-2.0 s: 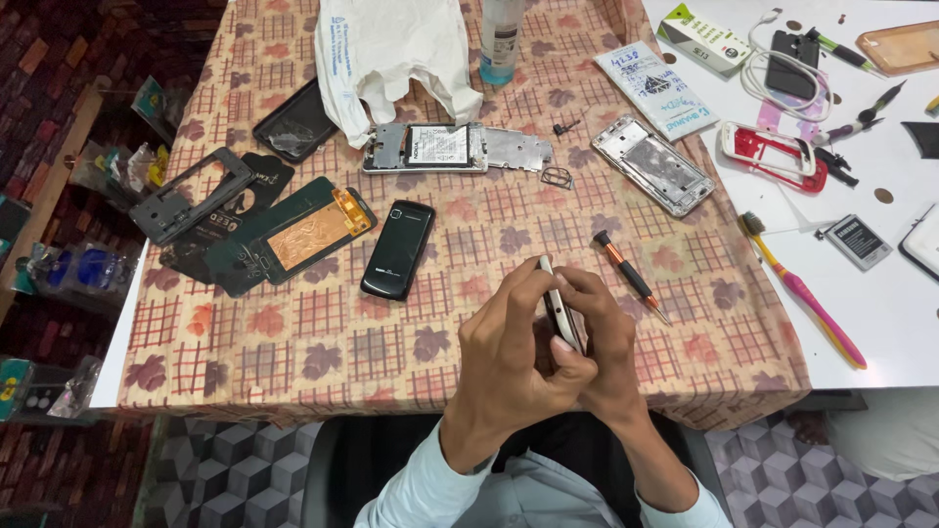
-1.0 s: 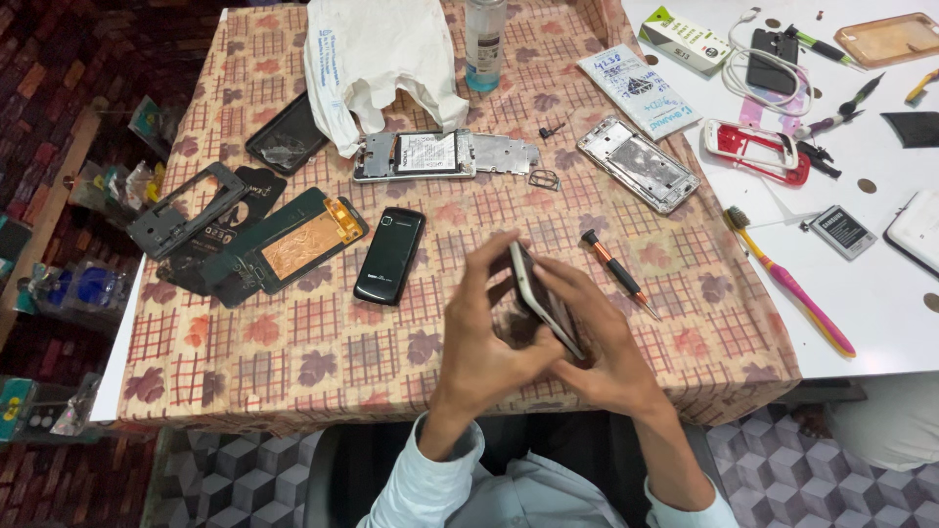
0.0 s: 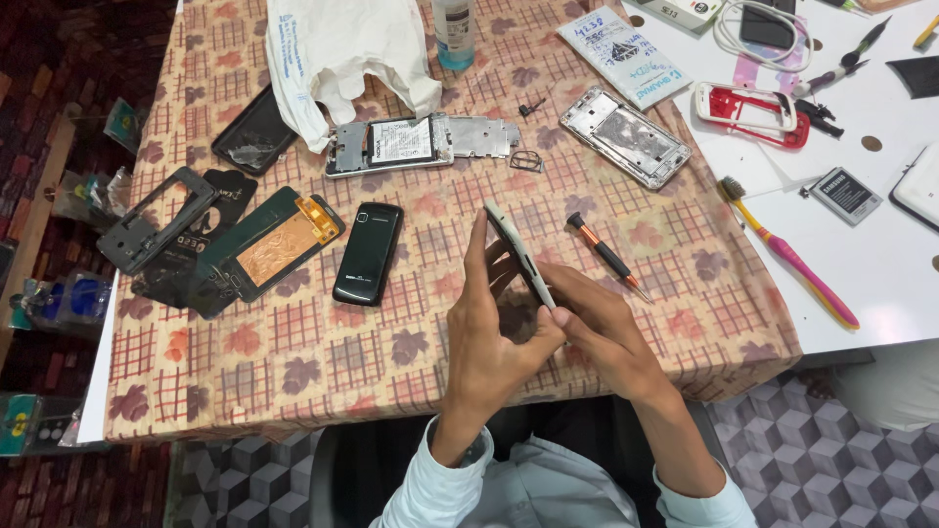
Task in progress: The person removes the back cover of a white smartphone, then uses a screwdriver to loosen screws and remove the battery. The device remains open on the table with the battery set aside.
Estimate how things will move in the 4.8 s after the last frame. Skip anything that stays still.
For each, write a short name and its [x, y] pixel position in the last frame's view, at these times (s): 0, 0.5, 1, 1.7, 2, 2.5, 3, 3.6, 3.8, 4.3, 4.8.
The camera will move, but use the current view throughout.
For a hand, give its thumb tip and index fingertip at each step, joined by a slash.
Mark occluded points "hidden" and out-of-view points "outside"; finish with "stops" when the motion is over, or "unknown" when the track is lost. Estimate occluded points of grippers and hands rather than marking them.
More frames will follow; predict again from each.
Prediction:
white smartphone: [521, 264] [540, 261] [529, 266] [530, 267] [536, 265] [537, 290] [530, 314] [481, 292] [469, 291] [496, 298] [500, 303]
black phone back cover: [516, 267] [537, 261] [526, 267] [527, 267] [533, 265] [537, 290] [530, 314] [477, 292] [464, 292] [492, 299] [496, 303]
left hand: [553, 312]/[476, 209] [568, 318]/[510, 223] [575, 323]/[495, 235] [568, 338]/[494, 246] [552, 333]/[507, 238] [498, 348]/[536, 261] [540, 348]/[516, 249] [506, 312]/[450, 227] [473, 301]/[424, 222] [514, 304]/[442, 220] [503, 309]/[446, 221]
right hand: [557, 314]/[538, 265] [578, 288]/[550, 271] [570, 296]/[540, 279] [567, 293]/[538, 287] [575, 288]/[552, 284] [586, 283]/[563, 265] [629, 274]/[557, 272] [500, 384]/[490, 315] [504, 345]/[480, 296] [530, 327]/[504, 279] [543, 335]/[525, 296]

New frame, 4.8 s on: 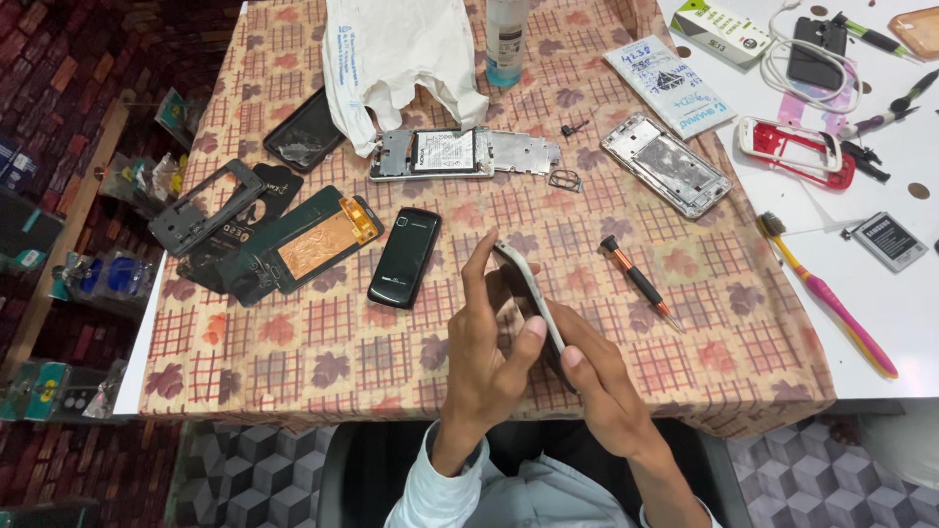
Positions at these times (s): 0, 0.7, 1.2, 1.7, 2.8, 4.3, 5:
white smartphone: [533, 314] [531, 318] [523, 319] [523, 328] [544, 325] [556, 328] [567, 343]
black phone back cover: [528, 314] [525, 320] [518, 320] [519, 330] [541, 327] [555, 329] [567, 346]
left hand: [539, 319]/[488, 229] [536, 332]/[491, 238] [516, 309]/[497, 246] [504, 302]/[490, 258] [541, 284]/[496, 254] [589, 343]/[563, 275] [569, 415]/[592, 319]
right hand: [571, 349]/[554, 309] [569, 350]/[541, 314] [555, 362]/[532, 316] [556, 364]/[531, 323] [600, 340]/[552, 320] [609, 339]/[564, 318] [644, 301]/[556, 319]

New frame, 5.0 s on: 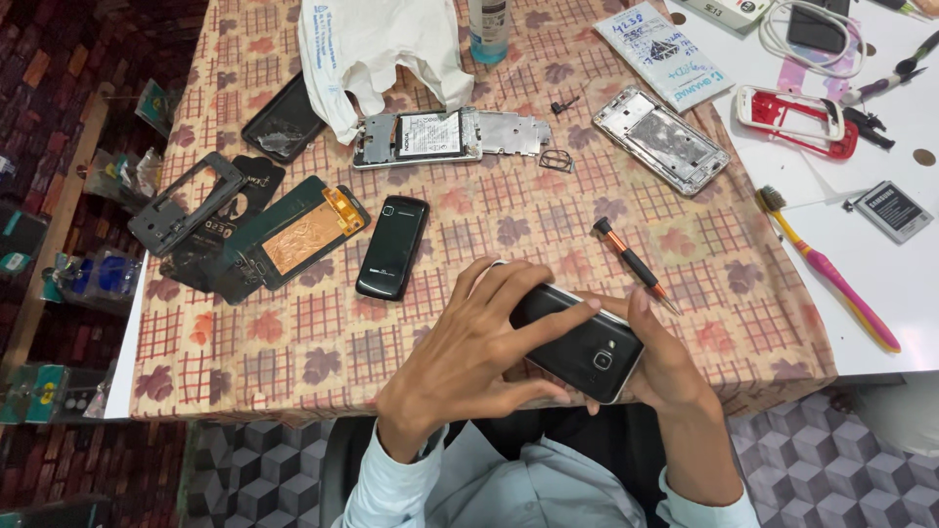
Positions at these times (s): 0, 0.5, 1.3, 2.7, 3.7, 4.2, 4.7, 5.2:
white smartphone: [566, 333] [562, 307] [574, 347] [574, 366] [572, 365] [570, 366] [572, 372] [583, 372]
black phone back cover: [566, 336] [559, 307] [568, 349] [568, 368] [566, 368] [565, 368] [565, 376] [578, 373]
left hand: [569, 407]/[591, 309] [583, 365]/[553, 254] [568, 396]/[556, 296] [573, 401]/[551, 325] [576, 404]/[560, 332] [572, 407]/[552, 334] [570, 405]/[540, 317] [540, 381]/[547, 311]
right hand: [645, 287]/[555, 307] [575, 375]/[577, 272] [572, 438]/[569, 297] [591, 449]/[575, 317] [585, 453]/[573, 320] [577, 449]/[564, 317] [566, 448]/[569, 326] [577, 448]/[589, 324]

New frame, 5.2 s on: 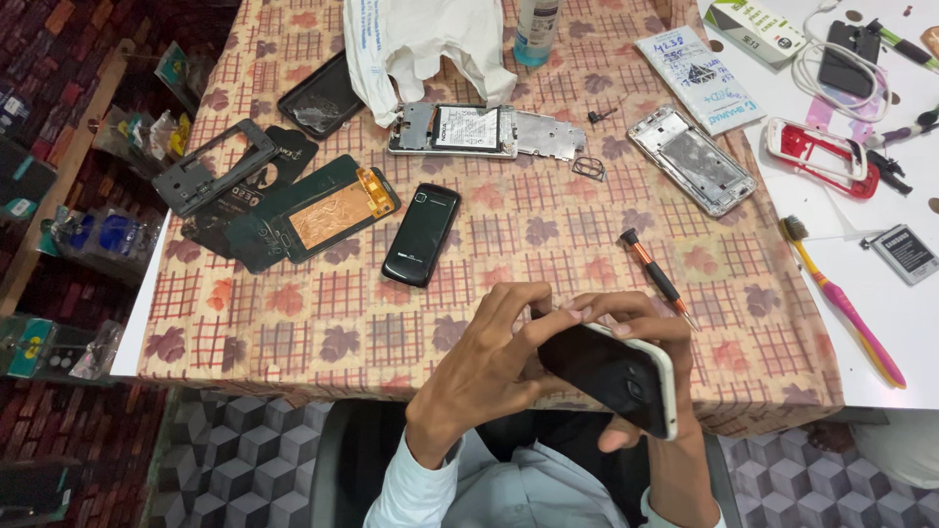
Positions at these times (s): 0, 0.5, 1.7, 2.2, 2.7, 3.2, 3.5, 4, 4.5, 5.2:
white smartphone: [609, 373] [614, 371] [628, 375] [611, 336] [613, 316] [642, 291] [667, 275] [645, 260] [647, 263] [600, 318]
black phone back cover: [605, 374] [610, 373] [625, 377] [608, 336] [586, 312] [498, 253] [502, 251] [516, 247] [532, 275] [482, 265]
left hand: [558, 380]/[579, 309] [572, 385]/[562, 321] [585, 418]/[571, 322] [584, 381]/[578, 288] [550, 365]/[564, 287] [497, 282]/[479, 251] [501, 285]/[485, 233] [509, 278]/[500, 222] [535, 290]/[506, 235] [519, 290]/[466, 248]
right hand: [600, 446]/[621, 326] [615, 452]/[636, 329] [652, 457]/[644, 324] [613, 398]/[623, 284] [627, 358]/[621, 269] [645, 277]/[652, 251] [666, 261]/[687, 226] [637, 250]/[656, 210] [632, 255]/[651, 213] [568, 358]/[549, 245]

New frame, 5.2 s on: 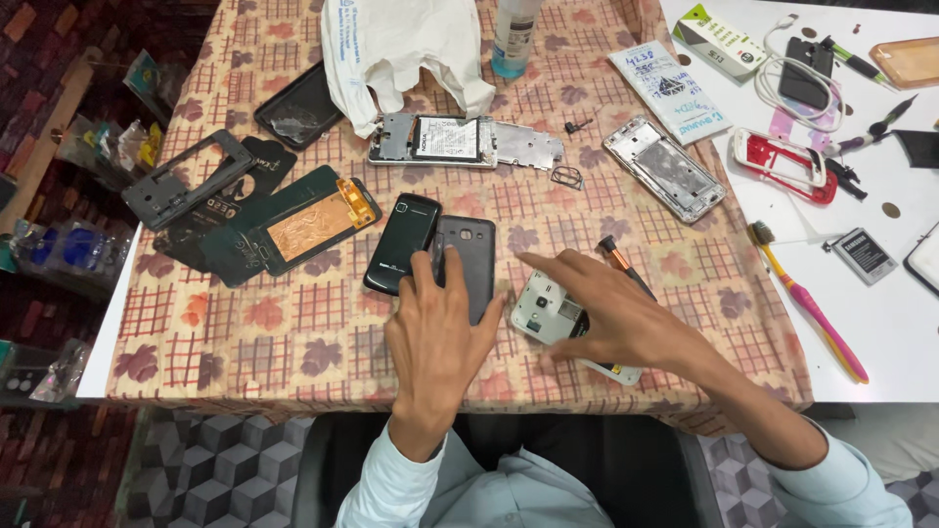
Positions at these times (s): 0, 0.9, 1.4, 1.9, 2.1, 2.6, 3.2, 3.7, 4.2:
white smartphone: [578, 326] [577, 308] [577, 308] [577, 308] [577, 308] [573, 293] [572, 279] stops
orange and black screwdriver: [629, 270] [629, 270] [637, 255] [691, 217] [692, 281] [663, 268] [696, 254] [719, 260] [715, 255]
left hand: [498, 299]/[446, 258] [519, 325]/[495, 271] [536, 332]/[533, 272] [533, 340]/[530, 279] [539, 336]/[532, 271] [542, 331]/[528, 274] [585, 483]/[548, 497] [504, 358]/[526, 332] [531, 331]/[500, 259]
right hand: [547, 366]/[527, 255] [594, 303]/[596, 246] [628, 288]/[617, 216] [710, 281]/[709, 227] [677, 346]/[680, 271] [630, 344]/[636, 263] [680, 282]/[682, 255] [709, 279]/[723, 269] [696, 315]/[756, 250]

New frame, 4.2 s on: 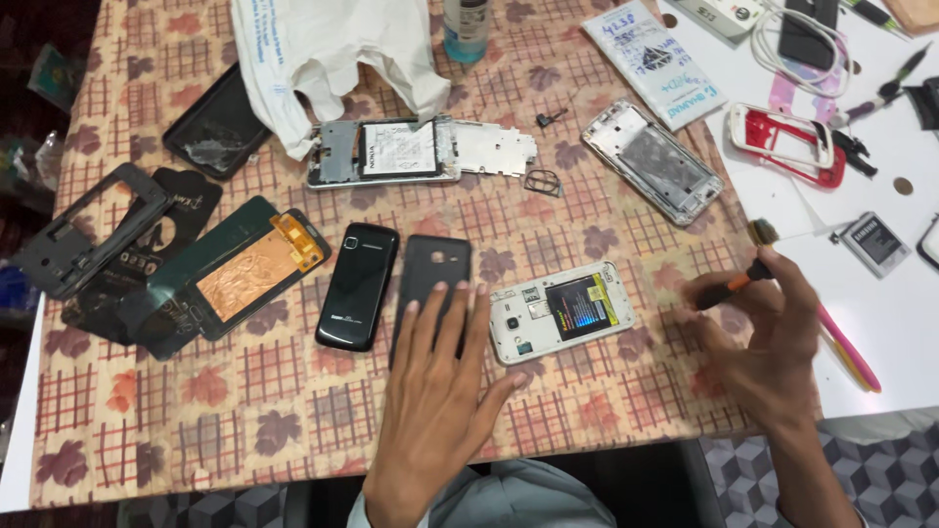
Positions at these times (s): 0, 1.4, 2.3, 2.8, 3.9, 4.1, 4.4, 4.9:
white smartphone: [559, 312] [558, 336] [550, 338] stops
orange and black screwdriver: [729, 286] [637, 379] [543, 351] [544, 357] [524, 375] [523, 378] [521, 367] [522, 370]
left hand: [520, 372]/[479, 291] [508, 389]/[502, 314] [513, 396]/[489, 309] [510, 394]/[491, 312] [514, 395]/[489, 312] [513, 392]/[490, 311] [512, 397]/[489, 310] [511, 395]/[479, 294]
right hand: [698, 324]/[767, 257] [623, 388]/[659, 353] [545, 373]/[566, 321] [546, 376]/[570, 331] [515, 402]/[542, 365] [529, 394]/[526, 370] [521, 400]/[526, 349] [526, 407]/[533, 358]

